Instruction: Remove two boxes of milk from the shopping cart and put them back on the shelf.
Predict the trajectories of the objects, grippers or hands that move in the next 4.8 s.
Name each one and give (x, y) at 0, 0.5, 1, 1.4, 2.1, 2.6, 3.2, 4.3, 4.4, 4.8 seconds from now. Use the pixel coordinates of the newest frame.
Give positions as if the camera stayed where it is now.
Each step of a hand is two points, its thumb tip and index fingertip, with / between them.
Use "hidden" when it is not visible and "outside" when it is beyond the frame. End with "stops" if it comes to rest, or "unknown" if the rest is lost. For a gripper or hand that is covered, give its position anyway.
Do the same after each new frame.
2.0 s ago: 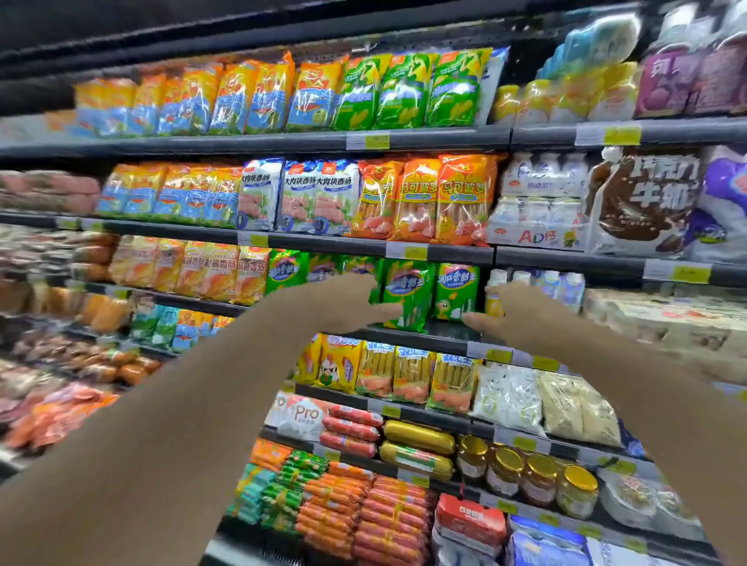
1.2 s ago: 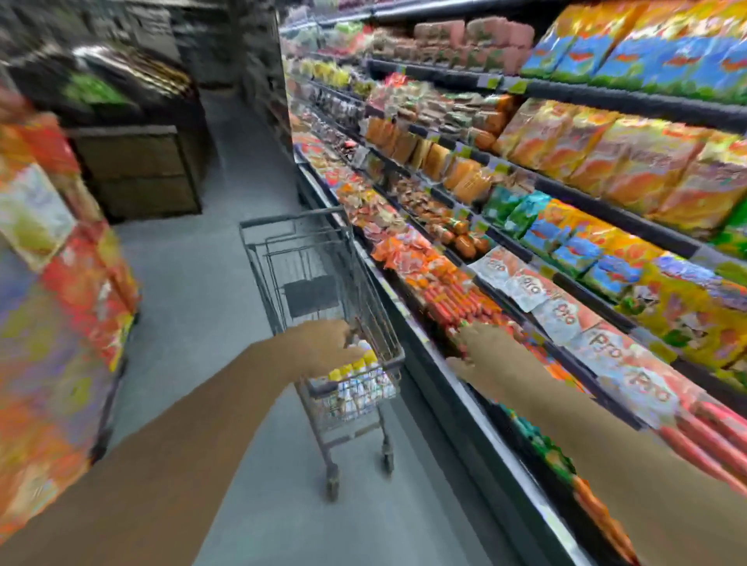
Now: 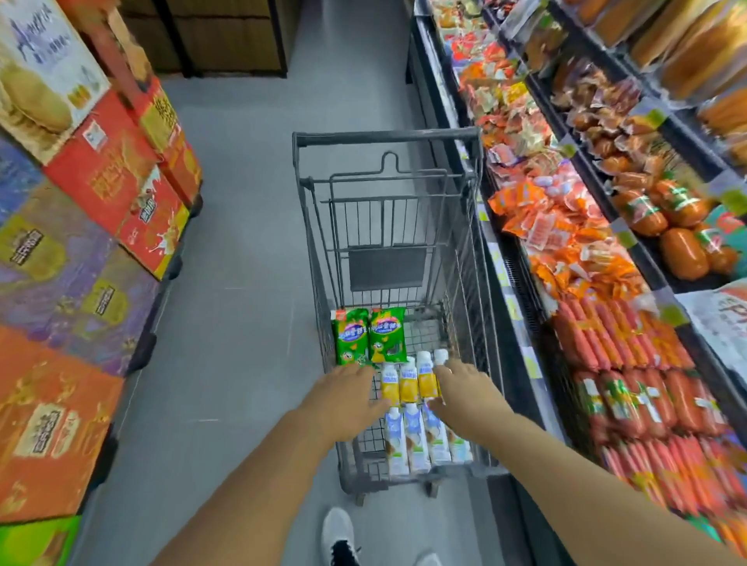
blue and white milk carton: (396, 441) (396, 441) (396, 441) (394, 451) (389, 446) (387, 432) (394, 335) hidden hidden hidden
blue and white milk carton: (416, 439) (416, 439) (416, 439) (414, 440) (410, 438) (412, 419) (451, 331) hidden hidden hidden
left hand: (389, 399)/(372, 370) (400, 417)/(391, 409) (408, 429)/(397, 423) (408, 441)/(393, 440) (402, 439)/(382, 427) (394, 418)/(385, 411) (404, 328)/(405, 324) unknown
right hand: (430, 400)/(439, 375) (422, 415)/(428, 403) (414, 427)/(417, 416) (405, 437)/(413, 414) (397, 430)/(404, 414) (408, 387)/(404, 400) (441, 313)/(438, 326) unknown

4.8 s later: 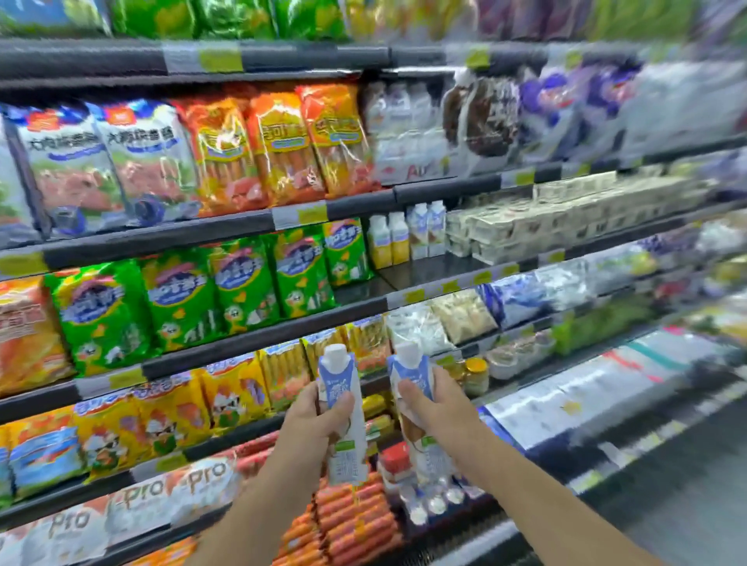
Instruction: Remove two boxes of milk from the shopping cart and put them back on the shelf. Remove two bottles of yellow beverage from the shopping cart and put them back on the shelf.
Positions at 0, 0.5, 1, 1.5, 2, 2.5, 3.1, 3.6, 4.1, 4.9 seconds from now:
blue and white milk carton: (342, 415) (416, 305) (416, 252) (427, 239) (433, 238) (435, 236) (434, 234) (438, 231) (438, 231) hidden
blue and white milk carton: (419, 412) (455, 311) (452, 246) (452, 234) (451, 234) (451, 234) (452, 232) (456, 229) (456, 229) hidden
left hand: (353, 397)/(350, 385) (422, 295)/(420, 288) (423, 242)/(420, 241) (428, 231)/(419, 228) (433, 234)/(420, 227) (438, 247)/(429, 238) (440, 247)/(425, 241) (429, 264)/(407, 256) (410, 313)/(382, 312) unknown
right hand: (400, 376)/(401, 374) (439, 288)/(440, 290) (440, 224)/(444, 234) (441, 223)/(443, 220) (440, 232)/(448, 218) (443, 243)/(451, 232) (446, 241)/(455, 237) (452, 257)/(453, 242) (440, 293)/(432, 280) outside

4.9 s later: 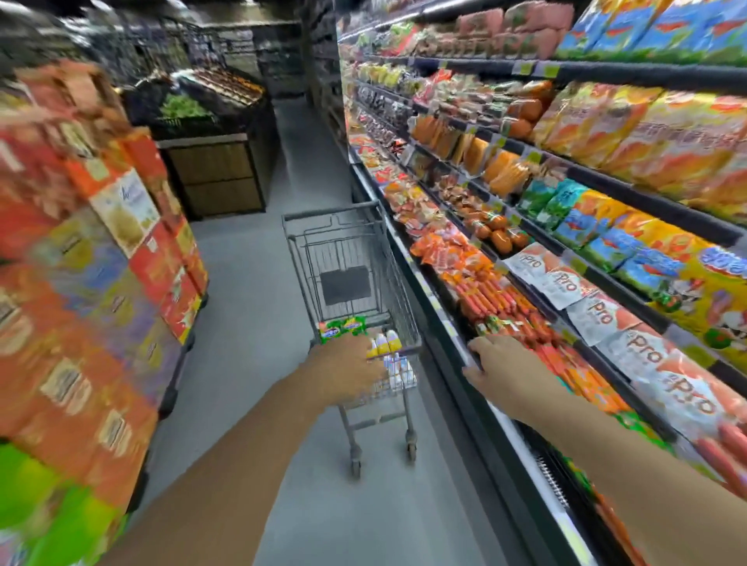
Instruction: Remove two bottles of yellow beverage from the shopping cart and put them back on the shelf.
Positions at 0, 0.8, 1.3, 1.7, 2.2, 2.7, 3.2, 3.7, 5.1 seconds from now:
blue and white milk carton: hidden (389, 370) (389, 370) (389, 370) (389, 370) (382, 372) (369, 356) (345, 270) outside
blue and white milk carton: hidden (404, 373) (404, 373) (404, 373) (404, 373) (401, 381) (385, 363) (369, 282) outside
left hand: (381, 366)/(365, 362) (343, 303)/(333, 305) (358, 316)/(350, 322) (362, 350)/(357, 355) (390, 362)/(383, 367) (386, 369)/(379, 372) (375, 354)/(368, 354) (352, 271)/(348, 271) outside
right hand: (464, 363)/(472, 346) (373, 301)/(384, 300) (367, 318)/(377, 320) (381, 352)/(382, 352) (393, 362)/(399, 352) (389, 367)/(397, 364) (376, 350)/(383, 348) (363, 268)/(370, 268) outside

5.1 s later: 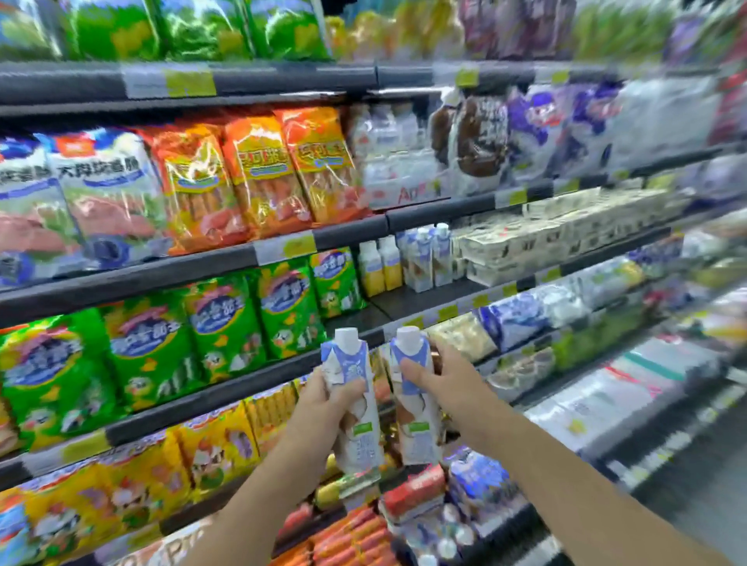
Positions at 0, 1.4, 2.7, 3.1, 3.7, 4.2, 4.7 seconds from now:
blue and white milk carton: (351, 401) (443, 258) (448, 255) (452, 253) (456, 260) hidden hidden
blue and white milk carton: (414, 397) (465, 252) (462, 257) (462, 256) (479, 258) hidden hidden
left hand: (365, 383)/(361, 370) (442, 269)/(433, 252) (444, 284)/(433, 272) (448, 286)/(429, 271) (346, 358)/(315, 362) unknown
right hand: (396, 359)/(403, 349) (454, 249)/(453, 237) (449, 278)/(453, 262) (448, 282)/(455, 266) (424, 291)/(441, 272) outside unknown

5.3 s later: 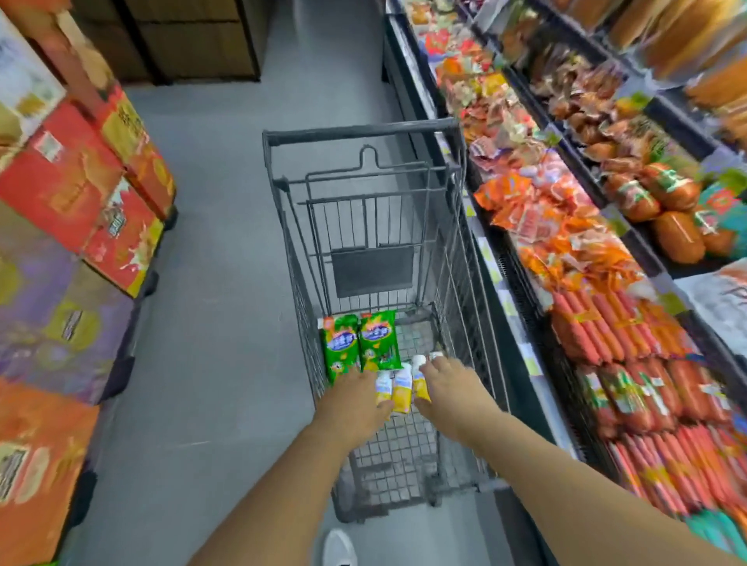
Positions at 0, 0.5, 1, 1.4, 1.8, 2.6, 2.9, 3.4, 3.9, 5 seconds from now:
yellow drink bottle with white cap: (384, 389) (384, 389) (383, 390) (379, 391) (371, 405) (407, 311) (511, 253) outside hidden hidden
yellow drink bottle with white cap: (403, 389) (403, 389) (400, 384) (396, 392) (390, 402) (448, 316) (596, 278) hidden hidden hidden
left hand: (393, 401)/(370, 386) (389, 403)/(376, 393) (383, 401)/(371, 389) (386, 403)/(366, 394) (383, 415)/(359, 407) (417, 329)/(401, 311) (530, 294)/(501, 236) outside unknown
right hand: (414, 395)/(424, 371) (407, 397)/(410, 387) (400, 382)/(406, 374) (385, 403)/(405, 393) (380, 412)/(400, 405) (434, 331)/(450, 322) (561, 301)/(596, 284) unknown

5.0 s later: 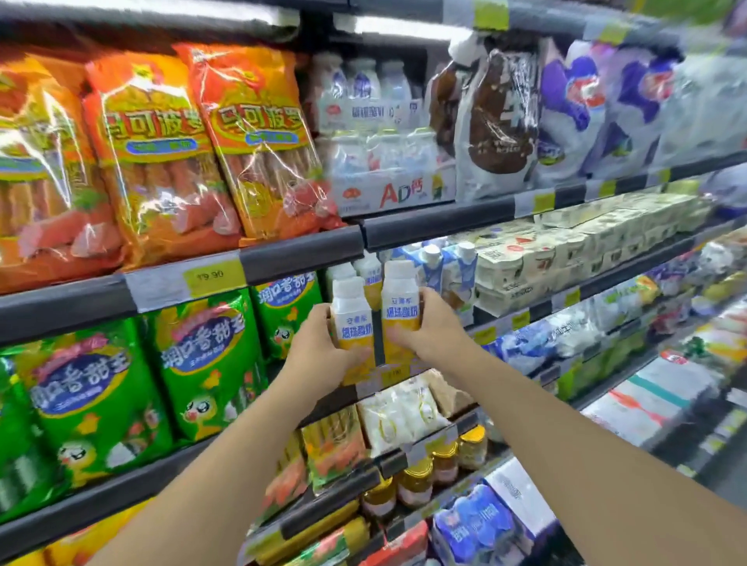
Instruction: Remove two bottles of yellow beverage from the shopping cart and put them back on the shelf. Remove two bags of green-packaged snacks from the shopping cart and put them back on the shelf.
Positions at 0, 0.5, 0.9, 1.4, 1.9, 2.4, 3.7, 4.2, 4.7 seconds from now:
yellow drink bottle with white cap: (354, 330) (360, 307) (365, 306) (365, 295) (361, 296) (360, 295) (362, 299) hidden hidden
yellow drink bottle with white cap: (400, 313) (382, 300) (385, 312) hidden hidden hidden (391, 290) hidden hidden
left hand: (371, 351)/(350, 317) (372, 330)/(344, 302) (366, 330)/(343, 316) (363, 321)/(346, 309) (357, 319)/(340, 308) (352, 316)/(338, 304) (366, 385)/(331, 365) unknown
right hand: (385, 332)/(401, 304) (375, 320)/(378, 287) (385, 304)/(369, 265) (398, 281)/(371, 274) (389, 289)/(371, 273) (390, 289)/(374, 275) (378, 384)/(375, 333) unknown

